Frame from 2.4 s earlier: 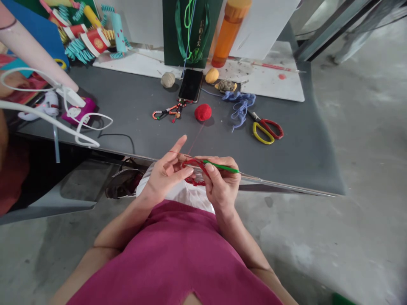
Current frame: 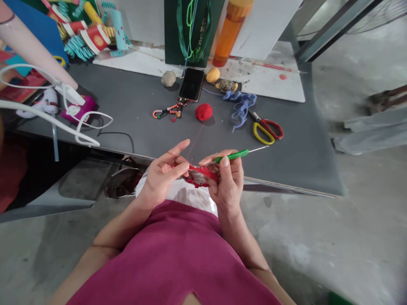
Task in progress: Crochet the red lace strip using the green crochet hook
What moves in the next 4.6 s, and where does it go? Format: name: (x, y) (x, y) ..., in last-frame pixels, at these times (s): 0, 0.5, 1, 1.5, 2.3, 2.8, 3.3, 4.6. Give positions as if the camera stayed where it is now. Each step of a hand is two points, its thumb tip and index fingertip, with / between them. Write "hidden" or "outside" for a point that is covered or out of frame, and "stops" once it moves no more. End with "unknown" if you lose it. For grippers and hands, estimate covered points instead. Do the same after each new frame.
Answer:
green crochet hook: (232, 156) (235, 159) (235, 160) (236, 164) (222, 194) (218, 193) (238, 172) (236, 170)
red lace strip: (201, 173) (201, 173) (201, 172) (200, 173) (191, 174) (192, 176) (199, 176) (199, 175)
left hand: (191, 163)/(190, 143) (192, 164)/(189, 144) (188, 162)/(186, 144) (189, 162)/(188, 145) (187, 162)/(184, 138) (192, 167)/(178, 132) (193, 170)/(194, 142) (192, 168)/(185, 135)
right hand: (222, 154)/(218, 160) (222, 158)/(220, 162) (220, 158)/(218, 163) (219, 162)/(217, 165) (202, 179)/(194, 174) (198, 177)/(194, 172) (218, 169)/(217, 167) (220, 168)/(218, 168)

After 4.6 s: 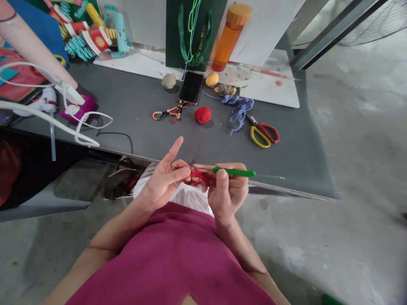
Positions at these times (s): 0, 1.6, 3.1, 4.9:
green crochet hook: (235, 172) (241, 170) (244, 176) (241, 172)
red lace strip: (198, 177) (210, 168) (205, 180) (208, 181)
red yarn ball: (203, 114) (203, 114) (202, 115) (223, 118)
right hand: (219, 170)/(217, 170) (224, 160)/(222, 161) (227, 173)/(225, 176) (227, 169)/(224, 172)

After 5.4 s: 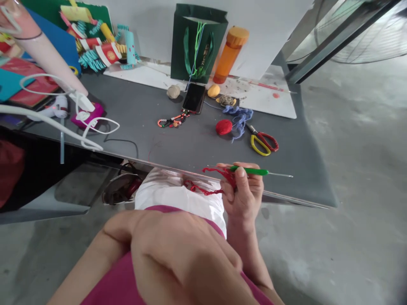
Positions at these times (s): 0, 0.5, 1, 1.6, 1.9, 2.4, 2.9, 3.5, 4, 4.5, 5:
green crochet hook: (249, 171) (253, 172) (254, 175) (240, 173) (238, 173) (231, 170) (241, 164) (245, 161) (246, 162) (246, 164) (247, 166)
red lace strip: (218, 178) (222, 179) (219, 177) (216, 178) (213, 179) (209, 180) (212, 179) (212, 179) (213, 179) (211, 181) (209, 180)
right hand: (237, 165)/(234, 170) (240, 166)/(237, 170) (239, 168)/(236, 171) (231, 170)/(225, 172) (227, 170)/(224, 172) (225, 168)/(217, 169) (233, 162)/(226, 166) (239, 158)/(229, 166) (239, 160)/(231, 165) (235, 163)/(229, 166) (236, 165)/(231, 170)

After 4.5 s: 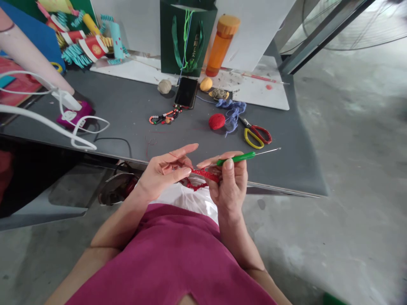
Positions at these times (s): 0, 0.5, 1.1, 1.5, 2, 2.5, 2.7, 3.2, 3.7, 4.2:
green crochet hook: (237, 158) (237, 160) (237, 163) (237, 167) (239, 177) (239, 177) (238, 177) (225, 188) (219, 184) (235, 165)
red lace strip: (202, 177) (200, 177) (199, 177) (198, 177) (197, 177) (198, 177) (198, 177) (194, 173) (194, 176) (199, 180)
left hand: (193, 171)/(197, 147) (191, 171)/(197, 150) (189, 169)/(195, 150) (189, 170)/(194, 149) (189, 168)/(193, 149) (191, 169)/(194, 149) (191, 168)/(193, 149) (189, 163)/(195, 150) (196, 170)/(198, 145) (194, 175)/(197, 149)
right hand: (225, 158)/(220, 161) (226, 159)/(221, 165) (224, 162)/(220, 167) (220, 165)/(217, 168) (218, 174)/(215, 175) (218, 173)/(215, 174) (217, 175)/(213, 176) (201, 177)/(200, 170) (199, 175)/(199, 173) (225, 163)/(219, 165)

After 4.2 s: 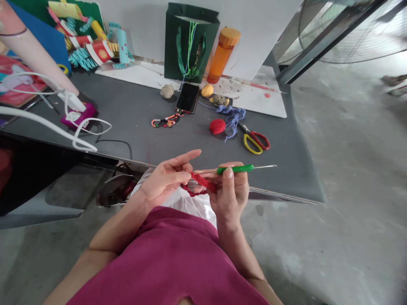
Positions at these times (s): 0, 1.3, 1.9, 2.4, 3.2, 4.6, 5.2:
green crochet hook: (235, 169) (236, 170) (225, 173) (222, 181) (219, 173) (217, 179) (228, 167)
left hand: (195, 178)/(199, 153) (197, 177)/(199, 157) (199, 176)/(199, 153) (199, 175)/(197, 144) (200, 181)/(204, 155) (199, 170)/(195, 144) (199, 176)/(198, 151)
right hand: (226, 167)/(219, 169) (224, 170)/(216, 169) (213, 171)/(210, 171) (207, 176)/(205, 176) (213, 170)/(206, 172) (202, 174)/(203, 171) (220, 165)/(211, 168)

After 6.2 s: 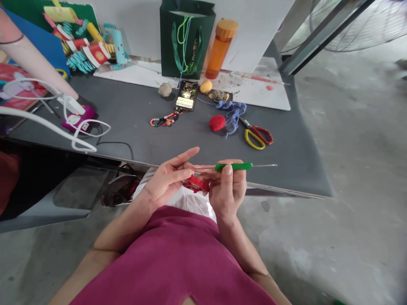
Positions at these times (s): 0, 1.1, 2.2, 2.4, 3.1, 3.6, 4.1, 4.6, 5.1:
green crochet hook: (233, 167) (235, 173) (233, 173) (232, 163) (221, 165) (223, 162) (211, 185) (235, 169) (222, 167)
left hand: (195, 172)/(196, 151) (195, 171)/(196, 149) (195, 169)/(195, 149) (194, 172)/(198, 155) (200, 177)/(197, 148) (198, 176)/(193, 140) (197, 167)/(190, 140) (195, 170)/(194, 148) (202, 177)/(200, 152)
right hand: (226, 165)/(218, 166) (221, 170)/(215, 168) (220, 169)/(215, 168) (227, 162)/(217, 166) (212, 162)/(206, 162) (214, 159)/(208, 161) (196, 175)/(194, 171) (223, 167)/(217, 166) (212, 164)/(206, 166)

